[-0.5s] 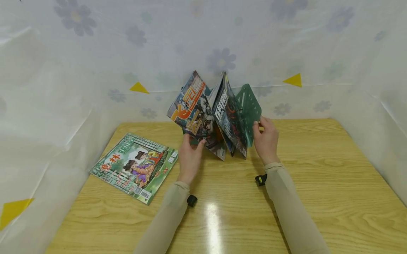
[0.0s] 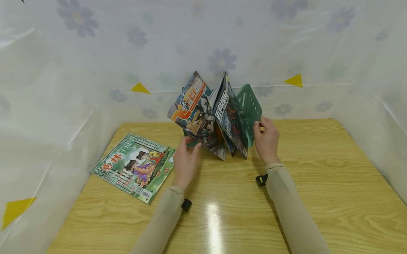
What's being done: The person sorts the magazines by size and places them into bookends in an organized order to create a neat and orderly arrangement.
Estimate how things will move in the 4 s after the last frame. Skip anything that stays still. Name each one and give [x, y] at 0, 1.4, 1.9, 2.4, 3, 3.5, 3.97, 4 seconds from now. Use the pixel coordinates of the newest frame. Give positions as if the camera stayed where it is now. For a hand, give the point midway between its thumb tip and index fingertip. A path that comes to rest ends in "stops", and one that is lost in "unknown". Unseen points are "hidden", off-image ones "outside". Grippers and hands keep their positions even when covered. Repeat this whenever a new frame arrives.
left hand: [199, 141] [145, 156] [126, 168] [115, 176] [111, 177] [110, 171] [105, 170] [105, 169]

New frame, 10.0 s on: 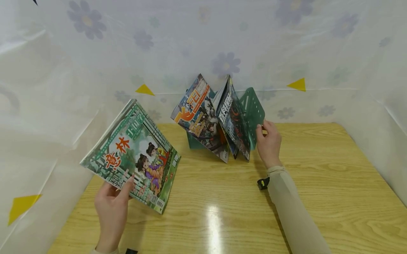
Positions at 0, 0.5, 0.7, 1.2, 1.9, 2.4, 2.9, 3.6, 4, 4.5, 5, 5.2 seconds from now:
green magazines with two cartoon girls on the cover: [135, 157] [143, 165] [148, 167] [164, 171] [180, 166] [181, 165] [187, 163] [184, 159] [184, 155] [186, 152] [188, 148] [190, 145]
left hand: [132, 173] [139, 184] [145, 189] [159, 192] [175, 185] [175, 184] [180, 185] [176, 171] [176, 164] [177, 160] [181, 156] [184, 153]

